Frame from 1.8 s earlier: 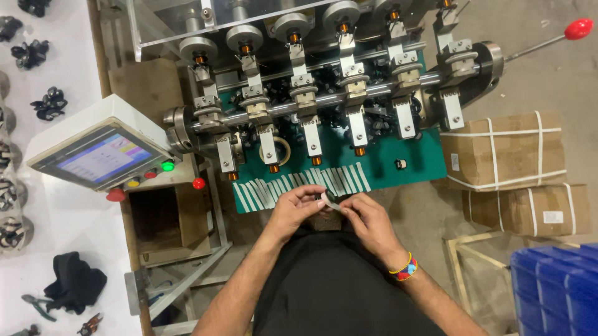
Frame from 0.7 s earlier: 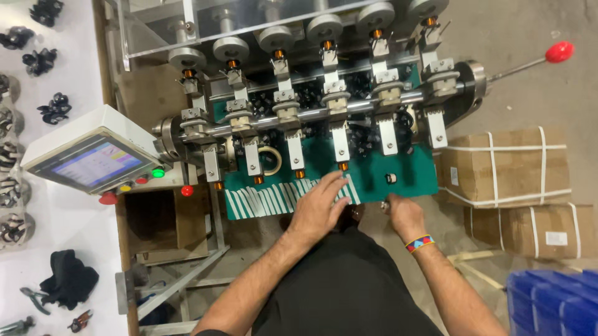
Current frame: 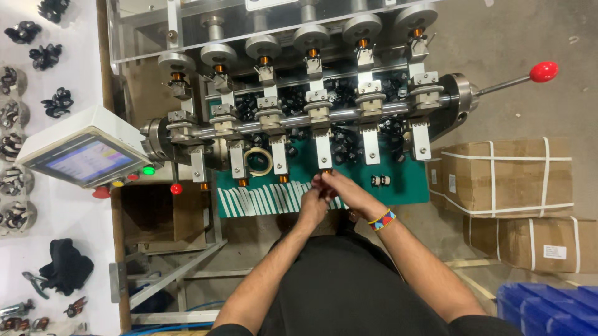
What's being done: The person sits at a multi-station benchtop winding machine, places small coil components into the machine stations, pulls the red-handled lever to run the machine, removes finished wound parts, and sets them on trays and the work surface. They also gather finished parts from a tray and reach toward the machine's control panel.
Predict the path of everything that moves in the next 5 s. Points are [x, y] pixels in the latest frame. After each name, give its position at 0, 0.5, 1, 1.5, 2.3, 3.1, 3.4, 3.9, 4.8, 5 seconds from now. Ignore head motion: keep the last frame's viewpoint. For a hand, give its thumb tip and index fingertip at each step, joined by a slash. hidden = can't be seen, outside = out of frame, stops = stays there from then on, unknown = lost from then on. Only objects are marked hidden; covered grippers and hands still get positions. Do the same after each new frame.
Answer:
small wound coil: [326, 175] [284, 232] [280, 219] [319, 207] [302, 207] [272, 233] [278, 221] [323, 214] [357, 176] [357, 176]
small wound coil: [283, 178] [283, 178] [283, 178] [283, 178] [283, 178] [283, 178] [283, 178] [283, 178] [284, 180] [280, 219]
white tape strip: [342, 194] [342, 194] [342, 194] [342, 194] [306, 225] [265, 234] [278, 222] hidden hidden hidden
left hand: [332, 189]/[331, 191] [284, 235]/[293, 218] [286, 227]/[291, 212] [318, 215]/[320, 196] [305, 216]/[297, 193] [262, 231]/[278, 226] [273, 232]/[275, 203] [320, 216]/[313, 208] [298, 201]/[303, 194] [274, 230]/[275, 210]
right hand: [327, 174]/[319, 178] [304, 222]/[302, 253] [295, 239]/[298, 243] [314, 233]/[315, 233] [313, 220]/[309, 212] [280, 229]/[276, 224] [285, 219]/[286, 206] [330, 221]/[333, 216] [293, 180]/[288, 192] [299, 209]/[296, 230]

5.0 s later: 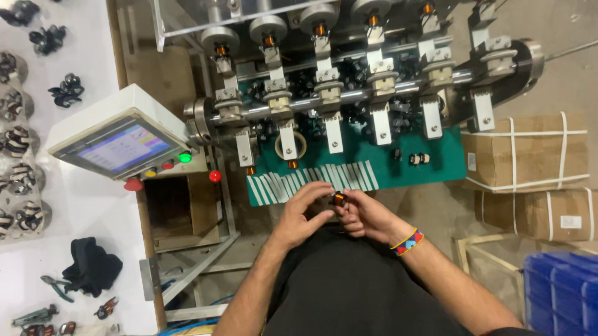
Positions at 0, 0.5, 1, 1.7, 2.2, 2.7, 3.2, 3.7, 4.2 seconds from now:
small wound coil: [338, 199] [329, 214] [334, 182] [347, 180] [309, 188] [308, 195] [344, 196] [379, 188] [371, 194]
white tape strip: [372, 175] [372, 175] [372, 175] [358, 200] [310, 190] [317, 203] [339, 199] [386, 186] hidden
left hand: [326, 211]/[326, 190] [326, 220]/[330, 205] [335, 191]/[330, 175] [349, 194]/[344, 172] [314, 199]/[309, 182] [310, 208]/[308, 191] [333, 199]/[342, 191] [382, 202]/[379, 179] [378, 192]/[366, 176]
right hand: [345, 190]/[344, 211] [343, 209]/[343, 207] [364, 188]/[365, 174] [351, 187]/[348, 175] [348, 213]/[344, 217] [325, 217]/[329, 224] [359, 195]/[357, 190] [391, 186]/[385, 176] [393, 206]/[385, 186]

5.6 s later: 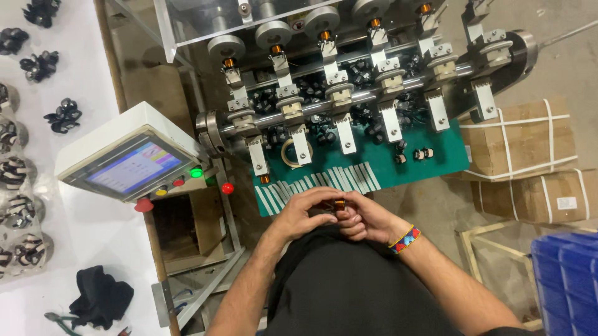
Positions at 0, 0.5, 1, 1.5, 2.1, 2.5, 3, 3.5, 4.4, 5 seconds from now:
small wound coil: [339, 204] [375, 190] [387, 197] [363, 178] [315, 201] [334, 195] [348, 201] [370, 187] [390, 157] [390, 157]
small wound coil: [264, 178] [264, 178] [264, 178] [264, 178] [264, 178] [264, 178] [264, 178] [264, 178] [264, 178] [297, 214]
white tape strip: [372, 176] [372, 176] [372, 176] [372, 176] [363, 176] [344, 215] [347, 203] [380, 185] hidden hidden
left hand: [332, 218]/[340, 195] [372, 197]/[372, 178] [387, 200]/[385, 181] [370, 187]/[360, 169] [319, 209]/[311, 191] [333, 206]/[334, 189] [340, 202]/[350, 194] [379, 197]/[365, 164] [238, 179]/[235, 176] [293, 222]/[288, 203]
right hand: [341, 191]/[350, 214] [383, 181]/[381, 191] [397, 184]/[393, 193] [378, 200]/[371, 200] [358, 181]/[357, 179] [339, 198]/[336, 182] [362, 194]/[361, 190] [385, 179]/[380, 175] [354, 176]/[357, 171] [308, 202]/[316, 224]

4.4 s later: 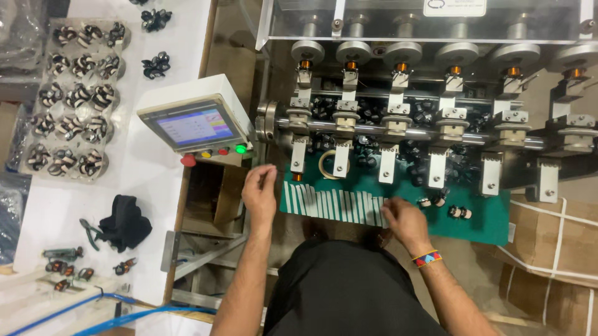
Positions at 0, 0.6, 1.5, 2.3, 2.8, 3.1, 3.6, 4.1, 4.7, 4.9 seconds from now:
small wound coil: [297, 176] [316, 222] [417, 218] [361, 220] [361, 218] [357, 232] [362, 226] [415, 237] hidden hidden
white tape strip: [386, 212] [386, 212] [386, 212] [377, 243] [363, 233] [352, 230] [361, 224] hidden hidden hidden
left hand: [275, 170]/[274, 166] [309, 228]/[312, 208] [397, 224]/[398, 205] [357, 230]/[353, 209] [355, 230]/[363, 214] [346, 233]/[356, 222] [350, 234]/[363, 208] [396, 230]/[397, 233] [331, 251]/[319, 244] [315, 270]/[302, 268]
right hand: [383, 209]/[387, 204] [330, 215]/[330, 238] [398, 240]/[398, 242] [381, 229]/[380, 225] [362, 245]/[357, 243] [365, 239]/[366, 236] [372, 226]/[375, 211] [408, 246]/[408, 232] [418, 220]/[442, 195] [414, 205]/[424, 190]

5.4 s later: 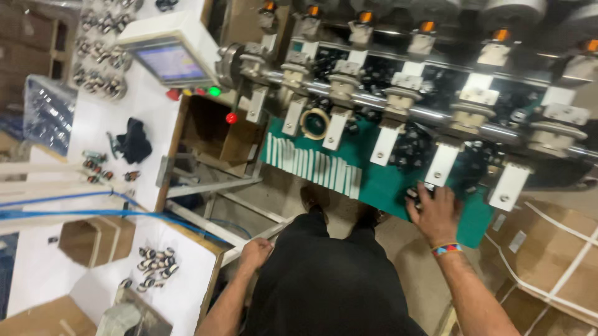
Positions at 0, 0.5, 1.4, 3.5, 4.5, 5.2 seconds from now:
small wound coil: [412, 194] [426, 185] hidden hidden hidden hidden
bunch of black bobbins: [166, 4] hidden hidden [172, 29] [330, 202] [382, 232]
left hand: [278, 241]/[273, 242] [271, 240]/[267, 241] [221, 263]/[224, 260] [177, 19]/[171, 17] [334, 184]/[344, 182] [401, 213]/[407, 225]
right hand: [407, 199]/[419, 182] [417, 185]/[429, 179] [188, 266]/[180, 254] [304, 224]/[312, 227] [342, 197]/[347, 189] [403, 230]/[410, 222]

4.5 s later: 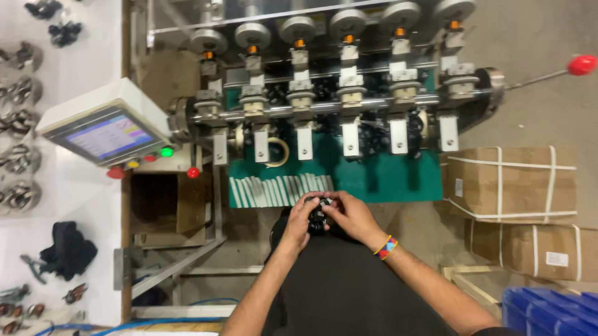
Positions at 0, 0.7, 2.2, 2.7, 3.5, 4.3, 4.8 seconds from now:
bunch of black bobbins: [318, 217] [375, 220] [361, 217] [358, 211] [362, 201] [343, 199] [326, 218]
black bobbin: hidden [402, 203] [441, 160] [442, 165] [447, 157] stops
black bobbin: hidden hidden hidden hidden [397, 176] [397, 159] [397, 159]
left hand: [314, 198]/[321, 194] [384, 196]/[392, 204] [365, 194]/[367, 192] [363, 194]/[368, 188] [363, 176]/[370, 180] [345, 177]/[346, 183] [329, 200]/[330, 192]
right hand: [327, 207]/[327, 198] [391, 210]/[393, 201] [437, 166]/[426, 165] [440, 170]/[432, 168] [387, 182]/[381, 176] [383, 159]/[375, 159] [356, 179]/[351, 176]

